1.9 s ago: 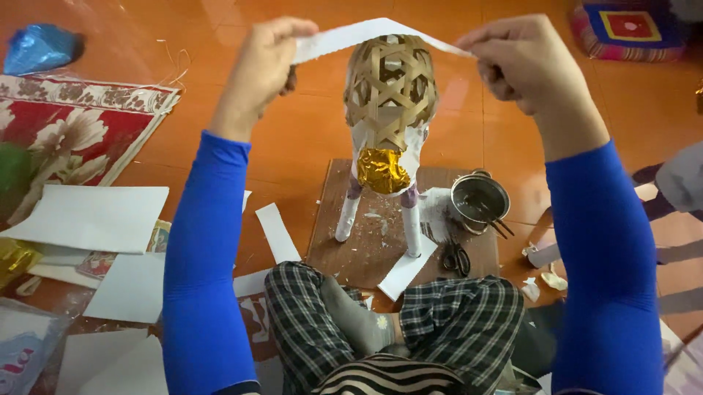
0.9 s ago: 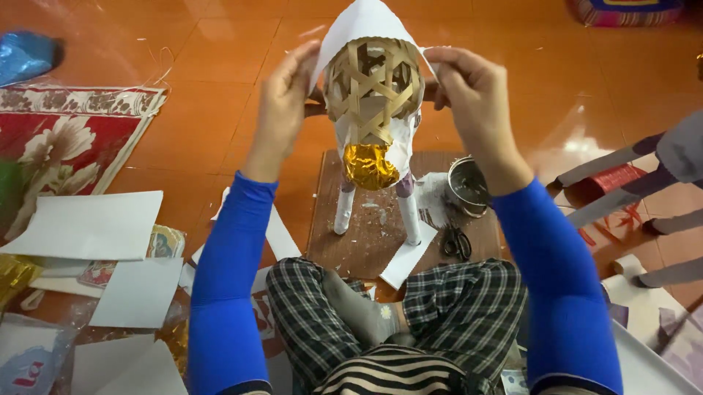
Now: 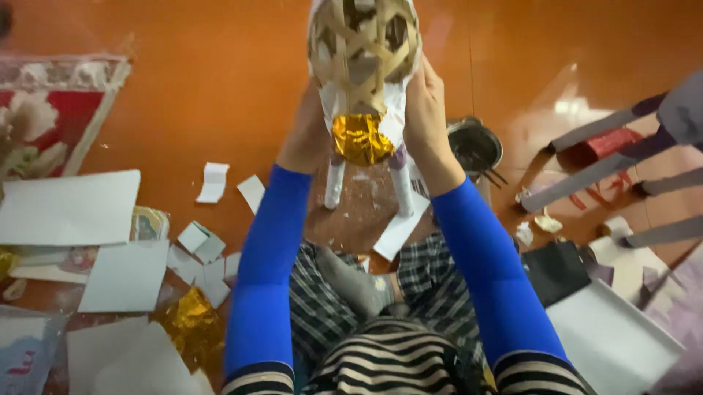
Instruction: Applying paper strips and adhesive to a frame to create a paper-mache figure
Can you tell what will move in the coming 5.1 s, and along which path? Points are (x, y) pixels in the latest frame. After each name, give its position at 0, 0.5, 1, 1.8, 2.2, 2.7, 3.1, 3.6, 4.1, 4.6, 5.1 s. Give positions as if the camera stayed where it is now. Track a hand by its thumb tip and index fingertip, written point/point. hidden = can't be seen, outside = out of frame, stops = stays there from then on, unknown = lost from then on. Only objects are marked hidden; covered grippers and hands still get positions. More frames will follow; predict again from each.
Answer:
white paper strip with zigzag edge: (401, 227) (401, 227) (402, 228) (380, 222) (370, 219) (373, 222) (375, 222) (374, 223) (367, 222) (369, 233) (377, 212)
thin dark glue stick: (490, 179) hidden hidden (460, 192) (389, 241) (371, 223) (398, 262) (405, 251) (445, 222) (483, 194) (483, 188)
left hand: (323, 73)/(323, 48) (338, 216)/(325, 201) (392, 253)/(378, 242) (365, 244)/(363, 240) (381, 237)/(377, 238) (385, 240)/(386, 242) (380, 244)/(379, 249) (378, 240)/(377, 247) (370, 236)/(370, 241) (370, 237)/(371, 237) (379, 218)/(383, 219)
right hand: (411, 50)/(389, 30) (458, 177)/(463, 172) (462, 207)/(466, 185) (468, 201)/(460, 197) (416, 262)/(408, 255) (396, 251)/(392, 244) (423, 293)/(415, 282) (420, 270)/(415, 257) (409, 243)/(395, 235) (486, 216)/(488, 207) (397, 224)/(395, 219)

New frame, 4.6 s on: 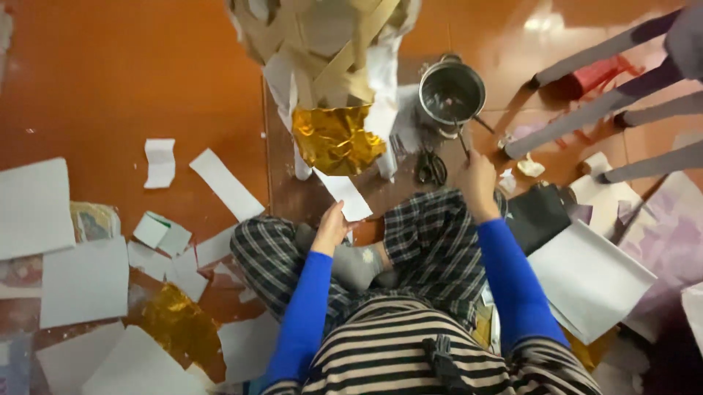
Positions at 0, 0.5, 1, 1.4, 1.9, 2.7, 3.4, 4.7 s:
white paper strip with zigzag edge: (344, 194) (350, 174) (376, 174) outside outside outside outside hidden
thin dark glue stick: (461, 137) (457, 120) stops
left hand: (345, 198)/(347, 196) (353, 179)/(357, 178) (303, 201)/(300, 194) outside outside outside outside (235, 193)/(226, 195)
right hand: (464, 160)/(466, 151) (373, 187)/(372, 182) (471, 156)/(464, 145) outside outside outside outside (440, 180)/(430, 179)

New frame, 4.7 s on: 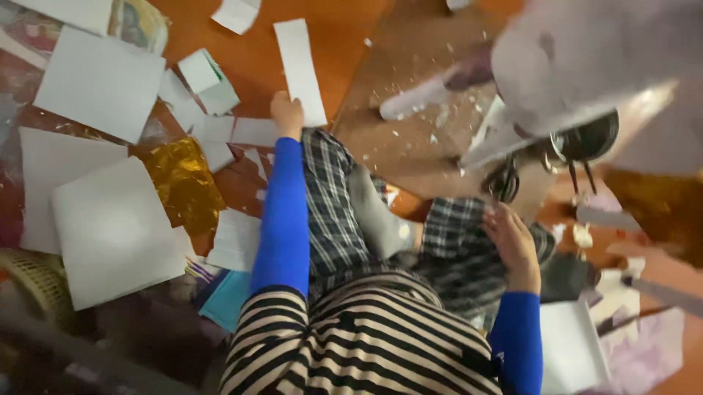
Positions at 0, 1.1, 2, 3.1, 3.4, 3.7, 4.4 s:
white paper strip with zigzag edge: (300, 72) (382, 151) (417, 183) (421, 205) (406, 199) (403, 220) (409, 232)
black-handled pinking shears: (503, 178) (503, 178) (491, 176) (475, 234) (441, 250) (439, 259) (443, 251)
left hand: (299, 93)/(288, 89) (388, 152)/(369, 130) (399, 199)/(401, 141) (411, 187)/(414, 155) (399, 182)/(397, 150) (406, 207)/(418, 176) (413, 218)/(425, 199)
right hand: (511, 213)/(497, 202) (397, 184)/(400, 161) (482, 188)/(501, 171) (449, 273)/(457, 227) (432, 302)/(426, 256) (448, 306)/(423, 266) (452, 281)/(432, 253)

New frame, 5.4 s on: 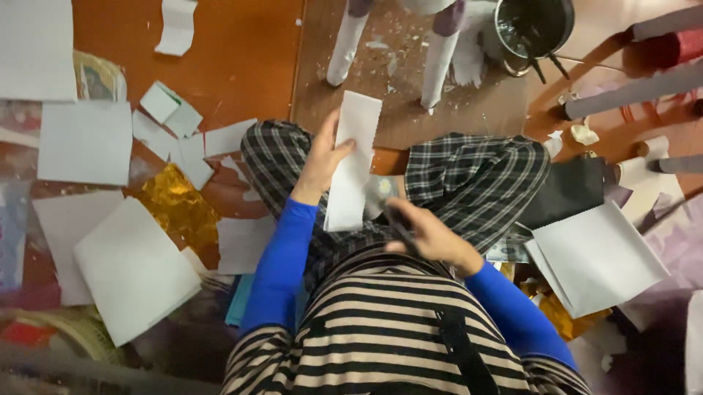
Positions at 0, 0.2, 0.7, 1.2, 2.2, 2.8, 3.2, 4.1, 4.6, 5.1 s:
white paper strip with zigzag edge: (353, 160) (352, 165) (352, 162) (350, 161) (369, 171) (361, 147) (378, 136) (378, 130) (380, 147) (375, 163)
white paper strip with zigzag edge: hidden hidden hidden hidden hidden hidden hidden (573, 160) (558, 179) (558, 179)
black-handled pinking shears: (400, 223) (419, 195) (426, 194) (426, 193) (425, 202) (464, 92) (473, 113) stops
thin dark glue stick: (536, 68) (536, 68) (536, 68) (536, 68) (536, 68) (536, 68) (536, 68) (536, 68) (518, 75) (501, 81)
left hand: (356, 143)/(344, 107) (356, 148)/(348, 109) (354, 148)/(349, 110) (351, 151)/(352, 111) (364, 167)/(388, 141) (366, 128)/(360, 123) (375, 128)/(373, 120) (374, 128)/(374, 117) (377, 122)/(376, 117) (364, 114)/(363, 114)
right hand: (385, 248)/(381, 203) (415, 234)/(404, 195) (426, 225)/(413, 197) (431, 225)/(414, 202) (439, 228)/(406, 207) (461, 110)/(471, 88) (399, 147)/(413, 134) (575, 176)/(577, 175) (524, 79)/(527, 74) (494, 106)/(497, 100)

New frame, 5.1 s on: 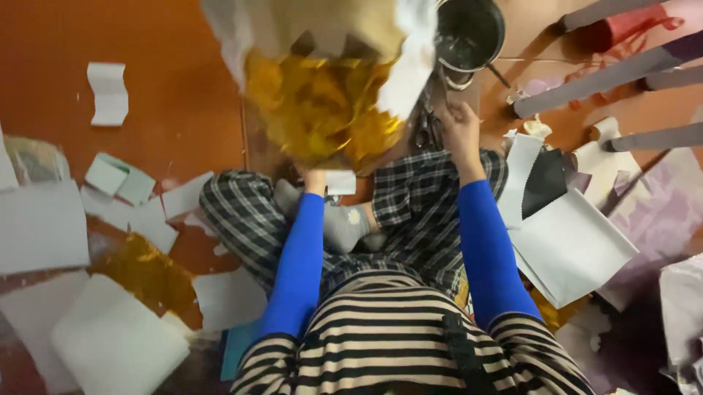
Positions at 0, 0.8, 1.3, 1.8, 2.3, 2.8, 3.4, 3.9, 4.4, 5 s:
white paper strip with zigzag edge: (341, 182) (348, 132) (338, 129) (333, 123) (333, 142) (358, 138) (356, 18) outside outside outside
thin dark glue stick: (444, 88) (326, 131) (340, 162) (367, 214) (467, 69) (484, 107) stops
left hand: (319, 136)/(319, 135) (328, 137)/(315, 134) (338, 171)/(333, 158) (321, 142)/(323, 142) (311, 147)/(321, 140) (346, 191)/(322, 136) (183, 187)/(169, 182) unknown
right hand: (443, 111)/(445, 104) (364, 156)/(352, 142) (369, 196)/(363, 175) (389, 217)/(375, 198) (469, 84)/(467, 72) (366, 172)/(364, 166) (470, 138)/(487, 126) outside outside outside

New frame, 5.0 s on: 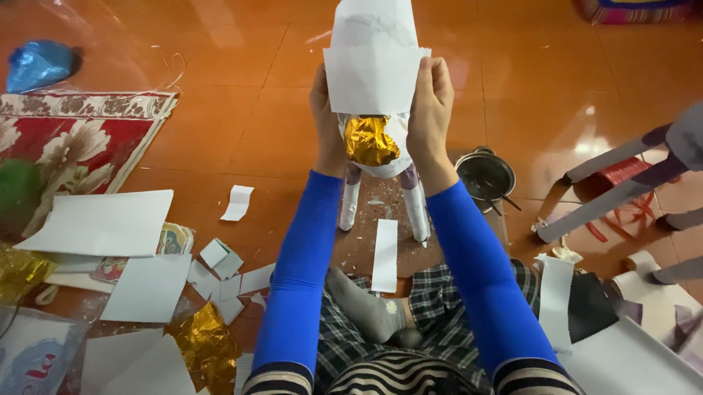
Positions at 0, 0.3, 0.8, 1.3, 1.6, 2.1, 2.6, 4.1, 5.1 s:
white paper strip with zigzag edge: (373, 80) (372, 82) (376, 84) (340, 120) (320, 139) (290, 168) hidden hidden hidden
white paper strip with zigzag edge: (386, 256) (386, 256) (386, 256) (386, 256) (388, 266) (391, 255) (389, 248) (384, 247) (379, 228)
thin dark glue stick: (493, 205) (493, 205) (493, 205) (484, 213) (480, 217) (475, 221) (488, 244) hidden (472, 205)
left hand: (345, 74)/(349, 72) (357, 77)/(340, 55) (375, 128)/(353, 99) (327, 159)/(315, 145) (386, 274)/(374, 268) (389, 271)/(382, 270) (386, 262)/(383, 264) (385, 256)/(392, 258) (390, 250)/(380, 217)
right hand: (427, 60)/(421, 83) (417, 74)/(419, 60) (423, 94)/(425, 66) (467, 151)/(474, 160) (494, 210)/(499, 207) (474, 231)/(477, 227) (473, 256)/(467, 255) (448, 298)/(443, 295) (407, 241)/(406, 238)

